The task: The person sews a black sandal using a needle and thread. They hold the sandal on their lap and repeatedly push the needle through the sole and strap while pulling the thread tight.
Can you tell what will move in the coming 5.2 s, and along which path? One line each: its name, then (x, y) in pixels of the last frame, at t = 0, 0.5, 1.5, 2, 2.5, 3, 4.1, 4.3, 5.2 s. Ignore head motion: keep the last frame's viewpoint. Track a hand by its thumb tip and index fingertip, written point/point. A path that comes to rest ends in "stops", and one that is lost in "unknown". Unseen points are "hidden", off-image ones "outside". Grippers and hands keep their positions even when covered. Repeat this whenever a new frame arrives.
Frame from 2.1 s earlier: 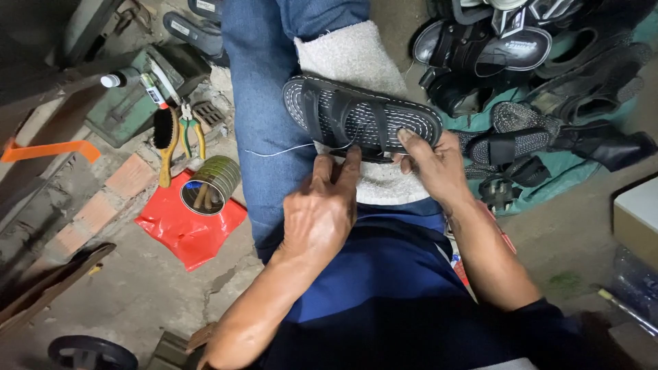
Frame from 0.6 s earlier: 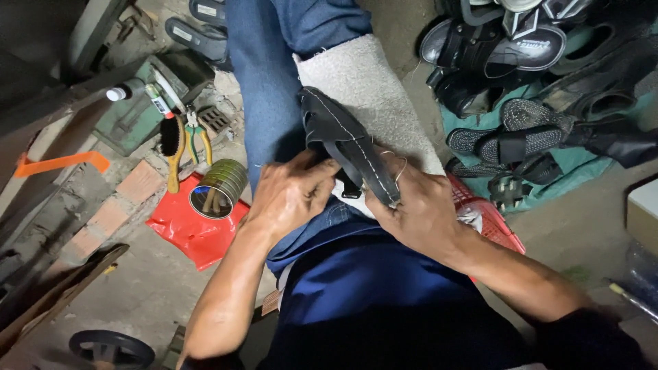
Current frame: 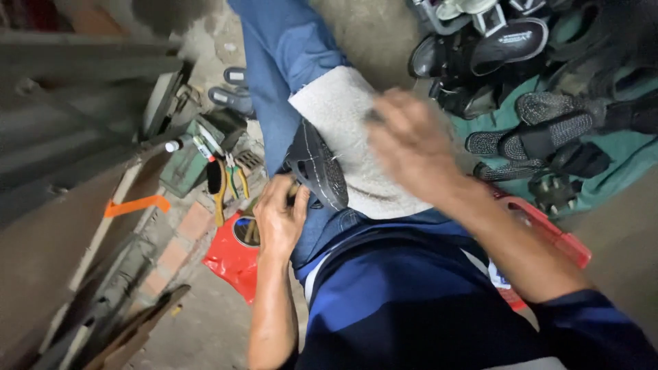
black sandal with white stitching: (317, 166) (323, 165) (306, 163) (299, 165) (299, 165) (327, 159) (326, 153) stops
sewing awl needle: hidden hidden (301, 166) (267, 211) (290, 191) (320, 191) hidden hidden (315, 176)
white thread: (344, 152) (340, 156) (329, 158) (322, 167) (378, 173) (295, 177) (390, 131) (309, 174) (390, 140)
left hand: (305, 184)/(299, 189) (311, 179)/(311, 180) (301, 178)/(291, 173) (277, 216)/(255, 226) (285, 196)/(293, 187) (327, 198)/(322, 211) (250, 231)/(255, 236) (235, 224)/(236, 229) (312, 177)/(320, 181)
right hand: (370, 137)/(367, 125) (354, 155)/(344, 156) (346, 157)/(334, 160) (338, 161)/(325, 155) (360, 191)/(345, 196) (352, 174)/(354, 144) (474, 78)/(488, 105) (444, 109)/(454, 94) (394, 110)/(403, 136)

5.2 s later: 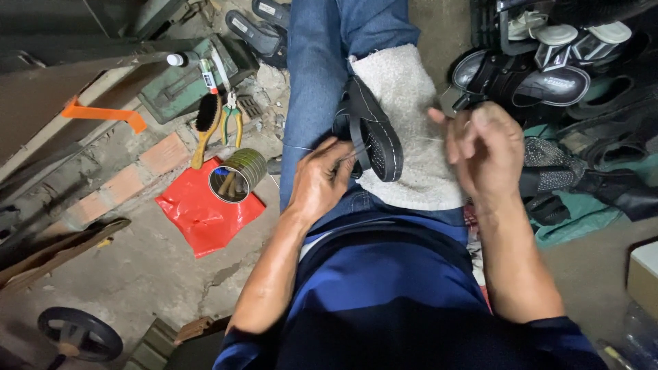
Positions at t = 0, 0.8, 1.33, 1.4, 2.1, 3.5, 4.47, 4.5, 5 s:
black sandal with white stitching: (370, 128) (383, 129) (419, 141) (427, 151) (383, 254) (458, 165) (493, 200) (494, 202) (468, 200)
sewing awl needle: (355, 153) hidden hidden hidden hidden (431, 161) (434, 207) (433, 204) (410, 258)
white thread: (411, 138) (375, 143) stops
left hand: (351, 153)/(358, 160) (363, 162)/(364, 169) (372, 207)/(388, 204) (362, 216)/(381, 214) (297, 262)/(304, 235) (444, 164)/(459, 143) (428, 215)/(449, 198) (428, 213)/(447, 196) (379, 296)/(392, 271)
right hand: (478, 114)/(470, 143) (400, 176)/(413, 178) (479, 156)/(459, 177) (501, 164)/(472, 185) (463, 278)/(445, 303) (483, 211)/(478, 180) (539, 237)/(537, 214) (539, 239)/(538, 217) (515, 248)/(515, 198)

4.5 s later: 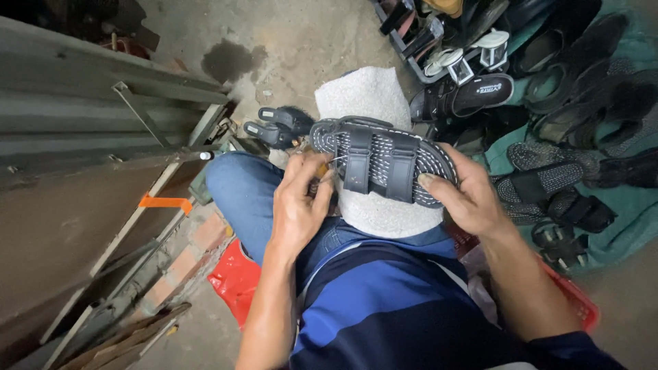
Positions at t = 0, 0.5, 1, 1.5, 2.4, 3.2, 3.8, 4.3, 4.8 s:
black sandal with white stitching: (382, 161) (359, 163) (351, 148) (352, 149) (350, 149) (319, 157) (298, 177) (299, 170) (301, 171)
sewing awl needle: (325, 166) (295, 192) (293, 164) (298, 156) (303, 150) (310, 156) (315, 160) (313, 154) (311, 154)
left hand: (327, 175)/(331, 158) (279, 222)/(288, 206) (284, 187)/(299, 173) (284, 178)/(301, 167) (288, 173)/(303, 163) (299, 177)/(313, 171) (275, 182)/(276, 179) (285, 168)/(281, 176) (285, 171)/(279, 176)
right hand: (421, 176)/(409, 159) (382, 178)/(381, 148) (379, 146)/(371, 138) (377, 148)/(371, 139) (373, 149)/(366, 138) (322, 169)/(319, 143) (336, 131)/(336, 114) (330, 143)/(320, 136) (311, 152)/(308, 148)

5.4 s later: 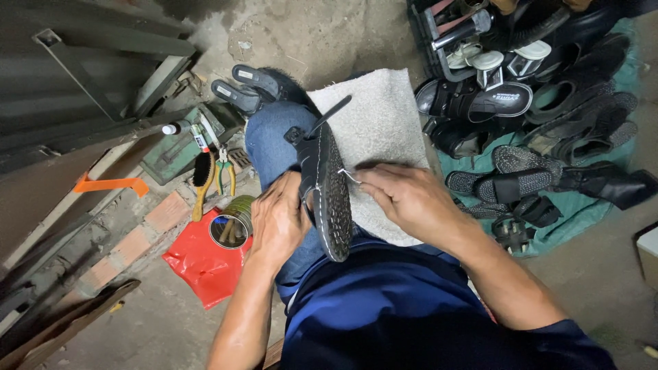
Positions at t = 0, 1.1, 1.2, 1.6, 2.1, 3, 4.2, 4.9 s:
black sandal with white stitching: (326, 189) (323, 189) (324, 188) (325, 189) (324, 191) (331, 188) (373, 174) (375, 172)
sewing awl needle: (341, 171) (338, 169) (340, 168) (339, 171) (339, 172) (290, 207) (359, 194) (365, 190)
white thread: (351, 177) (363, 152) (353, 158) (350, 190) (345, 178) (298, 191) (339, 179) (345, 174)
left hand: (308, 193)/(303, 197) (307, 189)/(300, 197) (308, 188)/(300, 196) (308, 189)/(301, 197) (313, 195)/(299, 199) (295, 211)/(296, 223) (332, 197)/(337, 192) (335, 183)/(338, 183)
right hand: (364, 184)/(351, 177) (400, 133)/(398, 121) (362, 161)/(357, 145) (366, 196)/(358, 195) (355, 187)/(340, 166) (406, 228)/(393, 235) (406, 212)/(409, 212) (411, 211)/(416, 210)

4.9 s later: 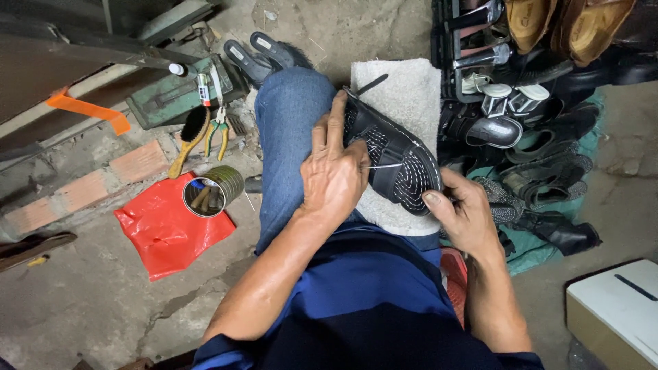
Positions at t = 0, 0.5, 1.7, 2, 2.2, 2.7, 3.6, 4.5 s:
black sandal with white stitching: (391, 156) (391, 159) (392, 153) (390, 155) (388, 156) (386, 158) (382, 161) (378, 161)
sewing awl needle: (385, 166) (384, 184) (388, 207) (356, 197) (316, 195) (390, 195) (380, 186) (373, 182)
white thread: (368, 147) (366, 153) (374, 166) (367, 171) (350, 162) (368, 167) hidden hidden
left hand: (358, 153)/(359, 155) (362, 173)/(359, 171) (378, 180)/(377, 171) (354, 181)/(355, 186) (315, 169)/(316, 158) (375, 182)/(371, 171) (365, 180)/(367, 180) (366, 186)/(367, 182)
right hand: (425, 194)/(424, 198) (426, 198)/(444, 214) (434, 192)/(463, 222) (434, 191)/(463, 221) (432, 191)/(463, 221) (427, 197)/(451, 222) (419, 202)/(436, 213) (412, 206)/(429, 212)

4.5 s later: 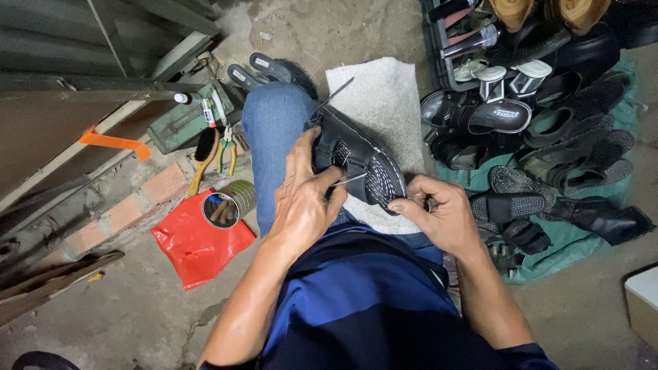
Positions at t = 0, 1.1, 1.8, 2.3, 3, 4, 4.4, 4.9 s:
black sandal with white stitching: (360, 159) (367, 158) (368, 159) (365, 159) (362, 157) (350, 150) (346, 154) (344, 154)
sewing awl needle: (349, 180) (352, 174) (365, 184) (356, 183) (309, 170) (333, 177) (329, 173) (326, 161)
white thread: hidden hidden hidden hidden (329, 170) (364, 157) (355, 163) (354, 163)
left hand: (341, 185)/(344, 181) (331, 162)/(337, 155) (343, 172)/(344, 170) (334, 172)/(338, 169) (296, 192)/(301, 181) (326, 218)/(331, 187) (325, 210)/(331, 181) (322, 191)/(327, 165)
right hand: (390, 200)/(410, 205) (403, 193)/(420, 191) (406, 193)/(422, 200) (400, 193)/(419, 200) (400, 186)/(408, 166) (362, 176)/(360, 169) (350, 179)/(347, 172) (349, 180)/(347, 173)

